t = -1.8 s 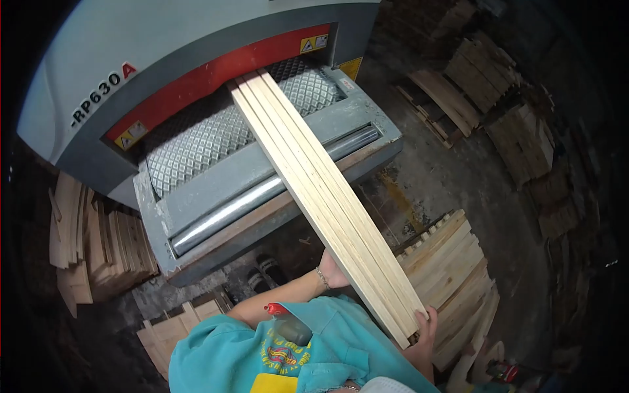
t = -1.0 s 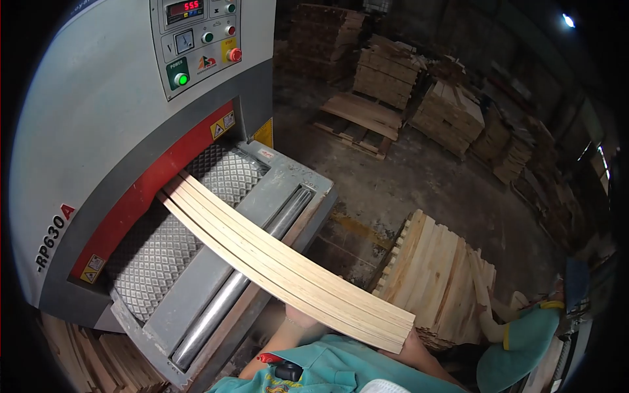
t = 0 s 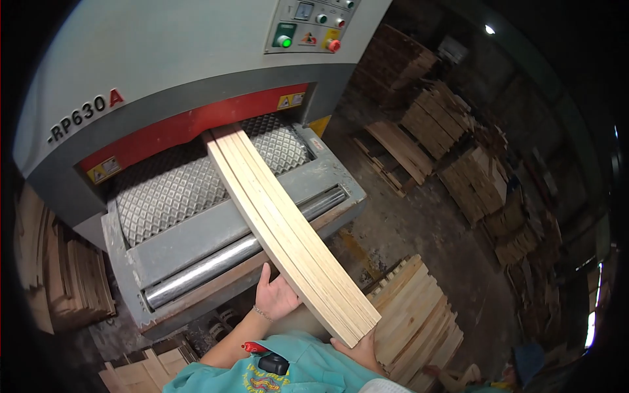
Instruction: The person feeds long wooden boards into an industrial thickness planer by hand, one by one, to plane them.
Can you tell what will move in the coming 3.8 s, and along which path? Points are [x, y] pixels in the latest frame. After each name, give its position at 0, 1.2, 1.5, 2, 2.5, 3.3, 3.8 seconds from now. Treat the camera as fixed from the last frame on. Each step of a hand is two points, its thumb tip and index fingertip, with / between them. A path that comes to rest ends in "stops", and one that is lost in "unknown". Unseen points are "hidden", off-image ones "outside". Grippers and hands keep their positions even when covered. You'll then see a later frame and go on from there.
bundle of pale wooden boards: [287, 236] [274, 211] [270, 206] [263, 186] [235, 155] stops
left hand: [266, 264]/[301, 261] [250, 374]/[256, 362] outside outside unknown
right hand: [333, 340]/[363, 313] [303, 299]/[345, 280] [296, 300]/[337, 278] [285, 277]/[324, 258] outside unknown

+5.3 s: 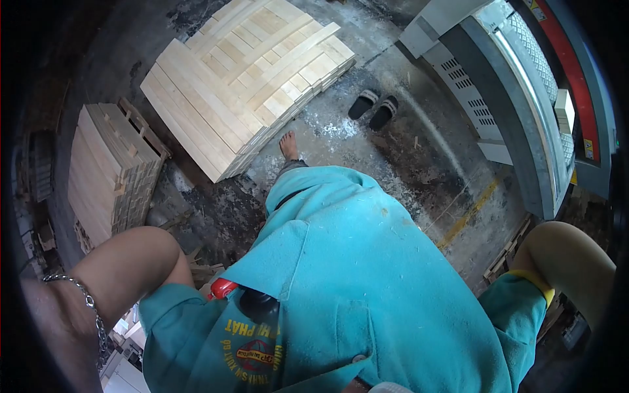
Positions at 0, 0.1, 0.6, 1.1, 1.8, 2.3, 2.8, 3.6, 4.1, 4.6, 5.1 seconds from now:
bundle of pale wooden boards: [217, 86] [217, 86] [217, 86] [217, 87] [281, 87] [456, 110] [534, 199] [573, 151] [573, 148] [569, 145] [555, 139]
right hand: [518, 363]/[522, 329] [526, 355]/[527, 322] [317, 107]/[314, 105] [249, 124]/[255, 113] [361, 159]/[366, 143] [412, 276]/[451, 260] [436, 288]/[464, 296] [521, 207]/[542, 225] [529, 196]/[550, 213] [539, 195]/[553, 194] [545, 168]/[554, 168]

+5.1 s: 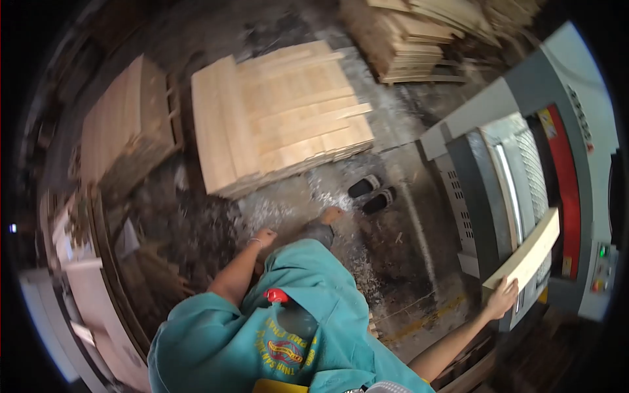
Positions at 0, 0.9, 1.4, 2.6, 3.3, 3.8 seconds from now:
bundle of pale wooden boards: [528, 253] hidden hidden [545, 235] stops
bundle of pale wooden boards: [239, 118] [240, 128] [238, 118] [381, 207] [496, 293] [511, 291]
left hand: [276, 235]/[274, 235] [237, 188]/[253, 182] [234, 175]/[248, 162] [367, 208]/[387, 225] [444, 312]/[438, 332] [453, 319]/[448, 337]
right hand: [506, 278]/[517, 279] [291, 160]/[289, 156] [239, 106]/[245, 115] [370, 308]/[406, 278] [386, 351]/[421, 365] [411, 341]/[436, 360]

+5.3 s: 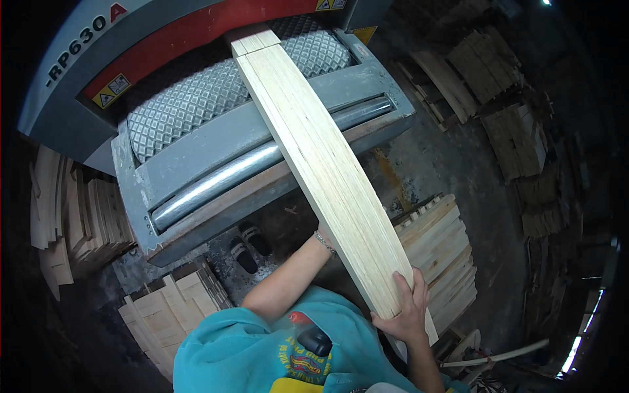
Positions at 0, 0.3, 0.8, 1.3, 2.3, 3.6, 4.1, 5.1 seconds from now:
bundle of pale wooden boards: [326, 182] [330, 175] [324, 171] [330, 187] [326, 194] [306, 145] [302, 131] [276, 89]
bundle of pale wooden boards: outside outside outside outside outside outside outside [240, 384]
left hand: [334, 189]/[370, 188] [328, 180]/[363, 176] [382, 253]/[404, 260] [379, 240]/[400, 246] [356, 213]/[387, 216] [265, 321]/[266, 320] [312, 367]/[314, 364] [275, 385]/[267, 374]
right hand: [378, 315]/[397, 274] [374, 306]/[392, 264] [365, 291]/[385, 244] [375, 281]/[407, 236] [424, 285]/[417, 262] [350, 266]/[375, 241] [341, 245]/[354, 229] [250, 373]/[251, 366]

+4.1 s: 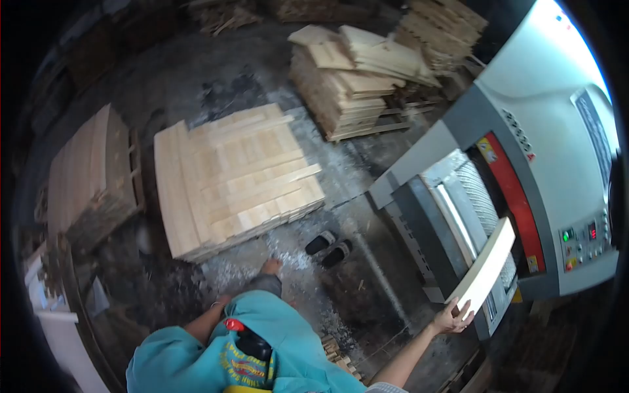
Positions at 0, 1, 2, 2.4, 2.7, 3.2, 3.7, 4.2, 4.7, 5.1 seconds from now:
bundle of pale wooden boards: [484, 270] [499, 251] stops
bundle of pale wooden boards: [189, 185] [194, 202] [218, 180] [249, 231] [271, 251] [341, 283] [439, 320] [463, 315] [471, 305] [479, 298]
left hand: [234, 299]/[234, 302] [194, 250]/[205, 244] [212, 202]/[228, 207] [237, 221]/[250, 222] [253, 216]/[270, 220] [346, 255]/[362, 268] [407, 319]/[414, 333] [439, 315]/[444, 329] [445, 306]/[453, 319] [454, 299]/[461, 311]
right hand: [458, 300]/[470, 302] [231, 229]/[235, 232] [258, 239]/[265, 243] [274, 305]/[303, 296] [285, 348]/[326, 340] outside/[321, 386] outside outside outside outside

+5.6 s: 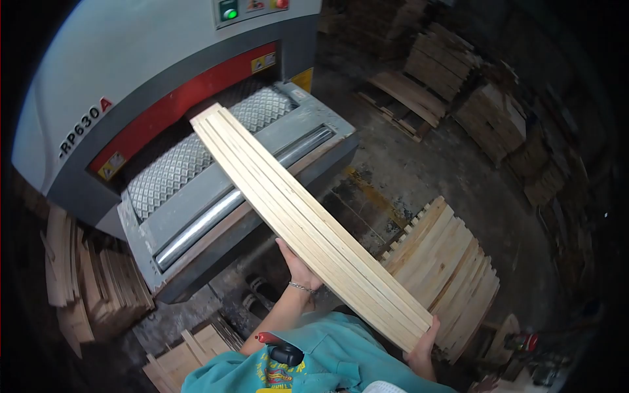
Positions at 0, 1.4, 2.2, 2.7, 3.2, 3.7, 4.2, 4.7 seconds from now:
bundle of pale wooden boards: [305, 231] [323, 226] [310, 222] [304, 218] [306, 235] [296, 292] [244, 291] [223, 334]
left hand: [277, 239]/[314, 225] [263, 307]/[266, 311] [263, 316]/[266, 321] [261, 320]/[265, 324] [263, 335]/[268, 338] [295, 378]/[303, 379] outside outside
right hand: [439, 317]/[417, 310] [410, 283]/[388, 281] [390, 264]/[371, 264] [379, 248]/[358, 248] [348, 248]/[364, 234] [309, 269]/[334, 233] [288, 248]/[307, 209] [287, 347]/[277, 333]

